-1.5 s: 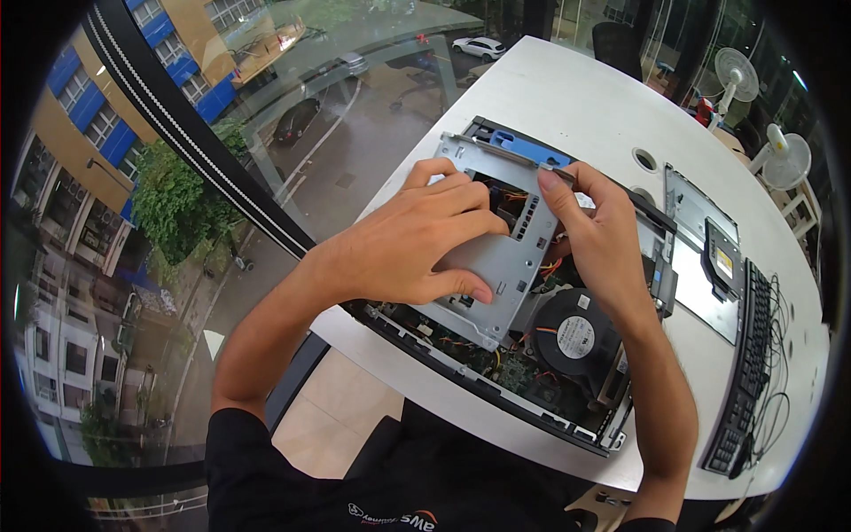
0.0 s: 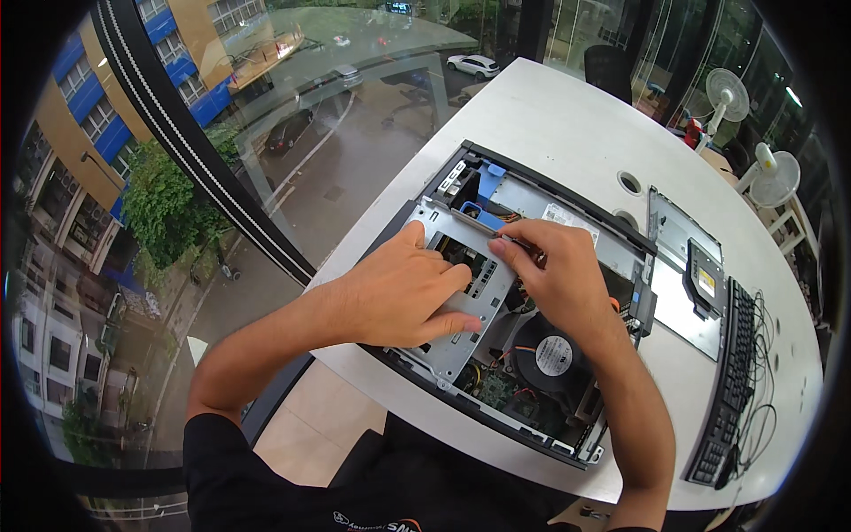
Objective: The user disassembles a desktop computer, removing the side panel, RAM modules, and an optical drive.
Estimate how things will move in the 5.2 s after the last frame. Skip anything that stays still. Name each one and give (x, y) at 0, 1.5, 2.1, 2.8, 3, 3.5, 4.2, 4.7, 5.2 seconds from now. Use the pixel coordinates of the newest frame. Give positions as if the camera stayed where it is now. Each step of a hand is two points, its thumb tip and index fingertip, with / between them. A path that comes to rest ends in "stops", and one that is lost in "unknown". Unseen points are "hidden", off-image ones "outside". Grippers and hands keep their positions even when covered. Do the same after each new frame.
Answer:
silver metal drive cage: (445, 293) (448, 301) (439, 298) (424, 297) (427, 300) (440, 304) (443, 298) stops
left hand: (473, 328)/(440, 297) (466, 325)/(429, 302) (415, 268)/(392, 191) (431, 293)/(408, 220) (422, 323)/(438, 223) (402, 337)/(431, 286) (460, 347)/(455, 301) (439, 344)/(451, 294) (452, 314)/(453, 291)
right hand: (498, 245)/(504, 237) (533, 243)/(524, 235) (487, 328)/(496, 240) (463, 357)/(445, 309) (454, 358)/(444, 302) (447, 377)/(449, 294) (554, 283)/(533, 268) (553, 306)/(527, 277) (546, 321)/(500, 290)

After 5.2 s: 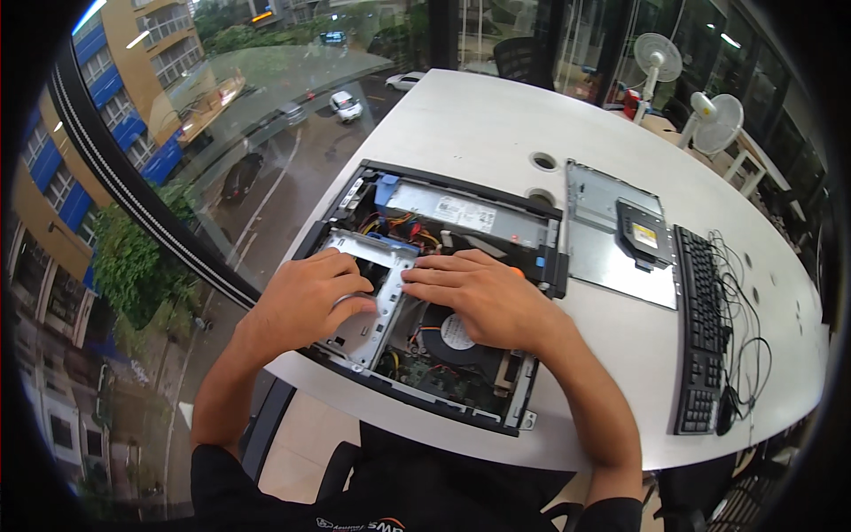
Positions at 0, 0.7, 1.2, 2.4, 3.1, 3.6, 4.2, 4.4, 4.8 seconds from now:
black optical drive with yellow label: (644, 234) (643, 234) (642, 234) (628, 180) (466, 247) (409, 263) (380, 284) (376, 287) (367, 289)
left hand: (370, 312)/(368, 292) (582, 240)/(589, 220) (634, 214)/(615, 205) (600, 164)/(587, 166) (424, 216)/(435, 217) (377, 247)/(375, 232) (359, 278)/(342, 239) (354, 278)/(339, 241) (347, 279)/(340, 250)
right hand: (463, 305)/(411, 284) (624, 220)/(612, 210) (658, 242)/(662, 228) (661, 198)/(668, 176) (520, 236)/(523, 206) (437, 262)/(443, 242) (411, 275)/(420, 262) (408, 275)/(416, 262) (391, 279)/(397, 266)

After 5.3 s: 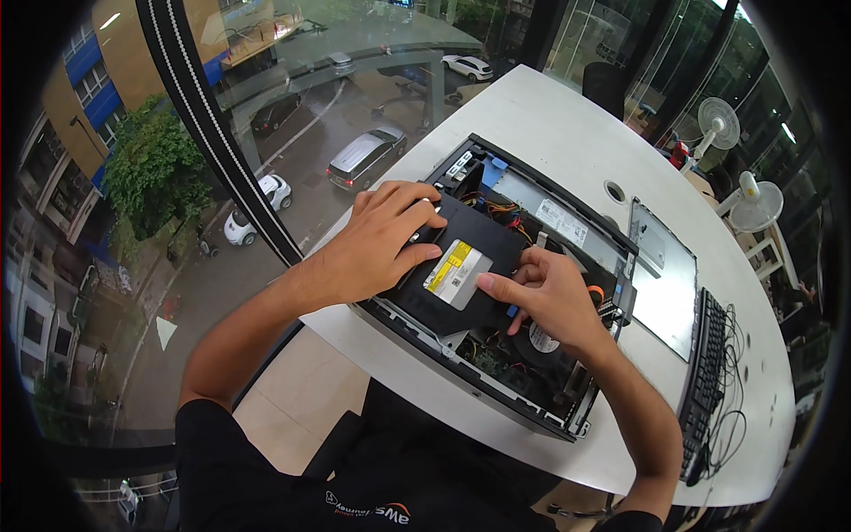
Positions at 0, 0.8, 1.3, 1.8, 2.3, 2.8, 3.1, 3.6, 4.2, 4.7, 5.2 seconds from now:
black optical drive with yellow label: (452, 270) (450, 271) (439, 265) (432, 263) (433, 260) (434, 258) (437, 260) (438, 264) stops
left hand: (430, 252)/(435, 224) (431, 261)/(441, 223) (421, 271)/(429, 203) (416, 261)/(398, 190) (415, 257)/(412, 190) (420, 254)/(424, 200) (433, 276)/(445, 221) (438, 308)/(460, 237) (425, 270)/(462, 242) (421, 267)/(452, 214) (425, 274)/(396, 192)
right hand: (482, 278)/(502, 278) (482, 298)/(517, 285) (467, 321)/(507, 282) (458, 319)/(497, 277) (460, 325)/(494, 291) (469, 319)/(493, 290) (475, 323)/(493, 290) (479, 327)/(495, 300) (479, 330)/(497, 300) (469, 330)/(496, 295) (467, 330)/(492, 299)

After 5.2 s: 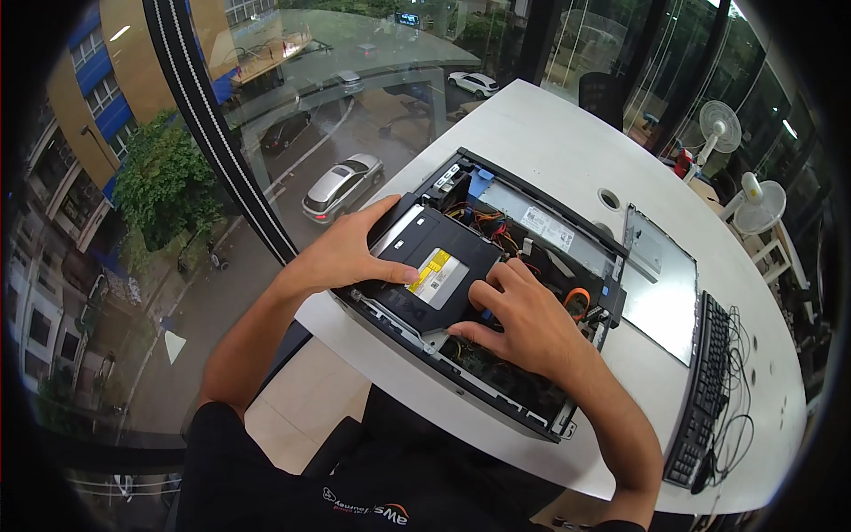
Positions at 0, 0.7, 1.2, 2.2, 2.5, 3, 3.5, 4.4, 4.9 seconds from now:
left hand: (416, 279)/(393, 204) (415, 274)/(410, 198) (416, 279)/(414, 208) (418, 278)/(418, 211) (413, 268)/(410, 197) (407, 263)/(392, 205) (409, 263)/(394, 206) (406, 249)/(396, 193) (542, 222)/(549, 208)
right hand: (456, 332)/(481, 302) (457, 328)/(483, 299) (454, 328)/(477, 295) (456, 327)/(461, 284) (446, 327)/(461, 281) (444, 327)/(452, 283) (445, 325)/(453, 282) (474, 329)/(460, 288) (633, 266)/(630, 229)

